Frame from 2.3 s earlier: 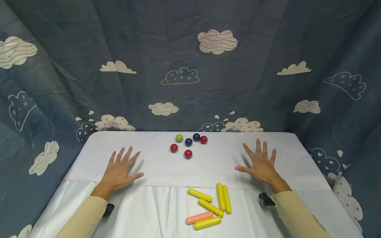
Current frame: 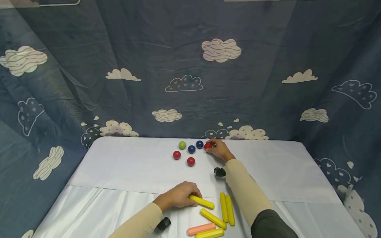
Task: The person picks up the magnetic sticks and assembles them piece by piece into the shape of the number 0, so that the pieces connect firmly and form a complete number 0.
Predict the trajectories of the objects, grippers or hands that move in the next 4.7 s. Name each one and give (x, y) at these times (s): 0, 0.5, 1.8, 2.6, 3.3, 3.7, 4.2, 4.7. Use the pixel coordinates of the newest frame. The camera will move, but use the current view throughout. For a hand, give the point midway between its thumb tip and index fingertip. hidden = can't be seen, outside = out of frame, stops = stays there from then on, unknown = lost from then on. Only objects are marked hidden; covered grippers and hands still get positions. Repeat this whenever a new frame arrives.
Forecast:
yellow magnetic stick: (202, 202) (195, 178) (193, 161) stops
red magnetic ball: (208, 146) (209, 148) (210, 148) (211, 154) (207, 157) stops
red magnetic ball: (190, 161) (190, 161) (196, 154) stops
left hand: (205, 201) (199, 178) (197, 161) (196, 160) (197, 159) (197, 159) (184, 149) (178, 151)
right hand: (212, 146) (214, 147) (214, 147) (216, 154) (211, 157) stops

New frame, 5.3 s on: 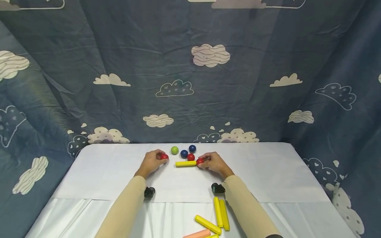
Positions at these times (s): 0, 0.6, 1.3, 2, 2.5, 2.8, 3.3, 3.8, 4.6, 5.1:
yellow magnetic stick: (208, 225) (208, 225) (208, 225) (208, 225) (208, 225) (208, 225) (208, 225) (206, 221) (182, 190) (171, 178)
red magnetic ball: (164, 157) (167, 162) (171, 162) stops
left hand: (172, 157) (174, 160) (178, 161) (175, 160) (188, 187) (202, 206) (209, 218) (206, 216) (185, 192) (176, 180)

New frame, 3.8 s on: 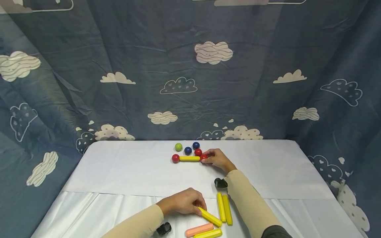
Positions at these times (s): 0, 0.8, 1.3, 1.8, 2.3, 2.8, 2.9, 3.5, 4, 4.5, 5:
yellow magnetic stick: (209, 216) (186, 185) (175, 174) stops
left hand: (209, 210) (188, 187) (179, 175) (178, 173) (178, 174) (178, 174) (178, 174) (176, 158) (185, 146) (186, 147) (181, 150)

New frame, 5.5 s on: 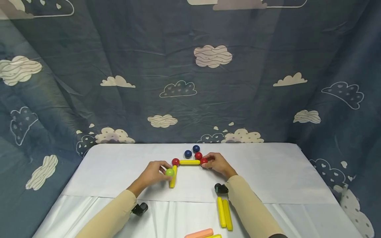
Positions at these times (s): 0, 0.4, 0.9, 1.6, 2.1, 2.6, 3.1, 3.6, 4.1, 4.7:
green magnetic ball: (170, 173) (167, 190) (169, 191) stops
left hand: (178, 172) (177, 189) (178, 190) (179, 188) (180, 188) (179, 189) (180, 189) (180, 185) stops
right hand: (208, 161) (208, 161) (208, 161) (208, 161) (208, 161) (208, 161) (208, 161) (207, 160) (218, 169) (229, 205)

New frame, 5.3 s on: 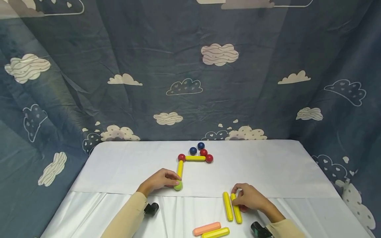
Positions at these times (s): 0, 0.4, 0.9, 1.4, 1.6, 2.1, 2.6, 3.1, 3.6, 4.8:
yellow magnetic stick: (236, 208) (232, 190) (190, 196) (177, 204) (176, 204) (175, 202) stops
right hand: (236, 198) (234, 181) (194, 188) (184, 197) (183, 196) (182, 195) (184, 194) (198, 170) (207, 149) (194, 150)

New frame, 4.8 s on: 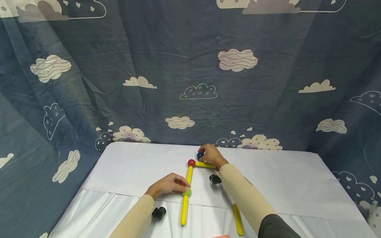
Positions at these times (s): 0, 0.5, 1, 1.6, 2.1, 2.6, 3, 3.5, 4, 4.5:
blue magnetic ball: (201, 156) (202, 157) (200, 177) (185, 206) (178, 232) stops
right hand: (204, 156) (206, 157) (204, 176) (189, 208) (182, 234) (185, 235) (185, 235) (201, 223) (219, 236) outside

